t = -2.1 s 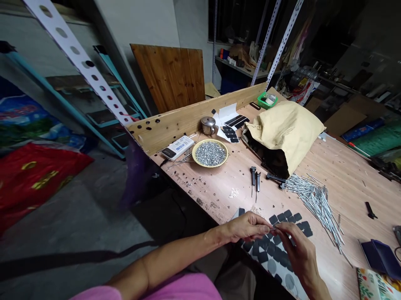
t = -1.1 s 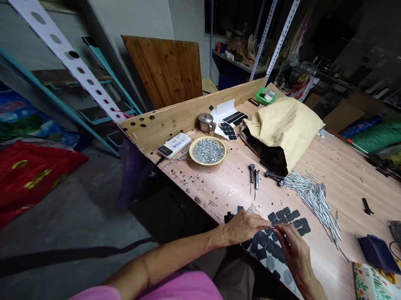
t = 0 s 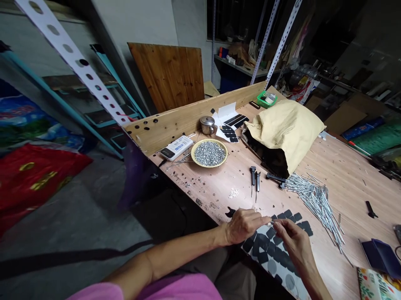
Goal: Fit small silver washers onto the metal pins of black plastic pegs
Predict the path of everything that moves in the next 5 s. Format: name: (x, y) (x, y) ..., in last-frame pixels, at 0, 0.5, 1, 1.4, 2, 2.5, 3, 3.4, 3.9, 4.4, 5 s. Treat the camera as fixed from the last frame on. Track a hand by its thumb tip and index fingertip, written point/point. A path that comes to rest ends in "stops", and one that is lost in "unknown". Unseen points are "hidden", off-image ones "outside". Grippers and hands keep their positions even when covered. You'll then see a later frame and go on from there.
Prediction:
black plastic peg with metal pin: (249, 218) (262, 225) (252, 224) (249, 219) (263, 228) (263, 228) (254, 223) (253, 222) (251, 221) (265, 229) (251, 221)
left hand: (263, 221)/(268, 221) (268, 224)/(272, 228) (270, 228)/(273, 229) (264, 222)/(269, 222) (273, 229)/(272, 235) (273, 227)/(273, 234) (272, 227)/(277, 227) (271, 227)/(275, 224) (271, 227)/(272, 226) (273, 232)/(273, 238) (270, 227)/(269, 229)
right hand: (274, 221)/(273, 227) (277, 229)/(271, 225) (275, 228)/(272, 228) (275, 223)/(273, 233) (277, 233)/(269, 231) (277, 230)/(273, 229) (281, 227)/(275, 227) (279, 227)/(276, 225) (277, 228)/(276, 236) (280, 238)/(269, 230) (275, 224)/(273, 235)

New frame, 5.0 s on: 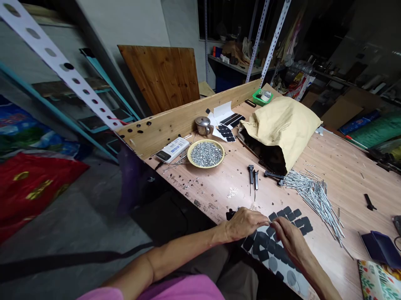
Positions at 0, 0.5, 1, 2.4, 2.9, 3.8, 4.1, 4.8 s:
black plastic peg with metal pin: (249, 219) (223, 207) hidden (233, 208) (234, 210) (239, 209) (239, 209) (245, 216)
left hand: (269, 224)/(268, 226) (236, 197)/(236, 204) unknown
right hand: (273, 220)/(272, 232) (247, 204)/(247, 206) (238, 188)/(234, 188) (246, 204)/(246, 198) (249, 200)/(252, 197) (254, 206)/(261, 203) (255, 208)/(254, 208) (259, 218)/(254, 214)

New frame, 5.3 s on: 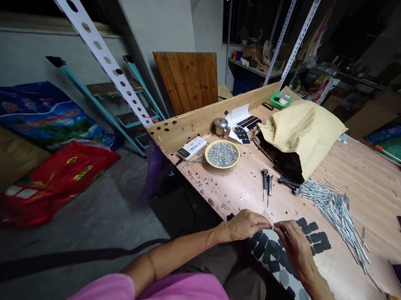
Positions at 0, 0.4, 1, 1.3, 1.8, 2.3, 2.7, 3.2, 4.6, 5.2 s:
black plastic peg with metal pin: (251, 223) (251, 223) (262, 230) (263, 231) (252, 223) (244, 220) (244, 219) (244, 217) (243, 219) (283, 242)
left hand: (270, 228)/(274, 228) (270, 230)/(272, 230) (272, 233)/(275, 239) (272, 235)/(275, 239) (273, 232)/(273, 233) (266, 230)/(264, 235) (256, 218)/(253, 225) (254, 211)/(258, 213) (264, 223)/(265, 227) (295, 222)/(292, 224)
right hand: (276, 229)/(273, 227) (276, 230)/(273, 231) (278, 235)/(273, 235) (278, 234)/(274, 236) (276, 228)/(278, 241) (267, 228)/(269, 240) (256, 216)/(257, 227) (259, 208)/(259, 214) (268, 217)/(273, 237) (288, 231)/(282, 231)

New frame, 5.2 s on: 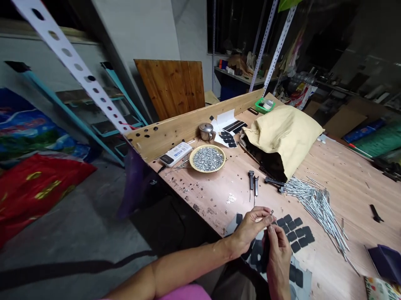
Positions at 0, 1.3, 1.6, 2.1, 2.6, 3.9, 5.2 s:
black plastic peg with metal pin: (266, 238) (321, 260) (322, 260) hidden hidden hidden hidden
black plastic peg with metal pin: (256, 187) (256, 187) (256, 187) (256, 184) (249, 180) (233, 209) (237, 217)
left hand: (275, 216)/(274, 219) (269, 213)/(267, 207) (263, 205)/(264, 200) (259, 189)/(254, 186) (245, 173)/(246, 182) (241, 201)/(246, 203) (249, 213)/(253, 214)
right hand: (271, 226)/(267, 227) (301, 233)/(298, 239) (300, 233)/(299, 240) unknown

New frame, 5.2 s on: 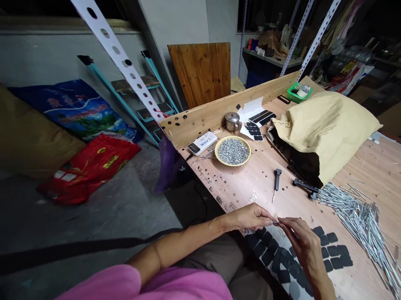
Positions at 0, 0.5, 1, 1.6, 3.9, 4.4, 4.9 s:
black plastic peg with metal pin: (262, 223) (256, 218) (269, 226) (292, 247) hidden hidden hidden
black plastic peg with metal pin: (277, 180) (277, 180) (277, 180) (277, 180) (238, 214) (228, 212) (241, 223)
left hand: (277, 223)/(280, 223) (275, 225)/(281, 225) (281, 224)/(286, 228) (307, 231)/(304, 230) (258, 195)/(254, 187) (247, 200)/(248, 199) (261, 213)/(262, 207)
right hand: (281, 226)/(275, 221) (282, 226)/(280, 231) (289, 227)/(284, 223) (297, 243)/(291, 235) (297, 257)/(291, 245) (257, 201)/(255, 202) (269, 207)/(272, 208)

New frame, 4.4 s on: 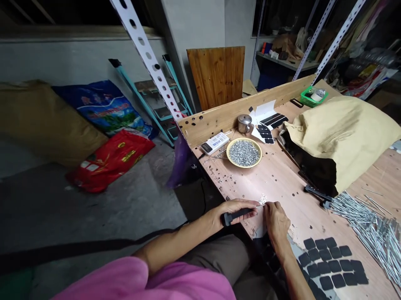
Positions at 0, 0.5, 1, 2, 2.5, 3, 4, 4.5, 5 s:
black plastic peg with metal pin: (238, 214) (250, 226) (269, 244) (315, 299) outside outside outside (302, 299) outside
left hand: (258, 204)/(259, 203) (272, 218)/(273, 213) (294, 235)/(288, 232) outside outside outside outside outside outside
right hand: (266, 205)/(264, 207) (280, 213)/(283, 214) (299, 228)/(303, 230) outside outside outside outside outside outside

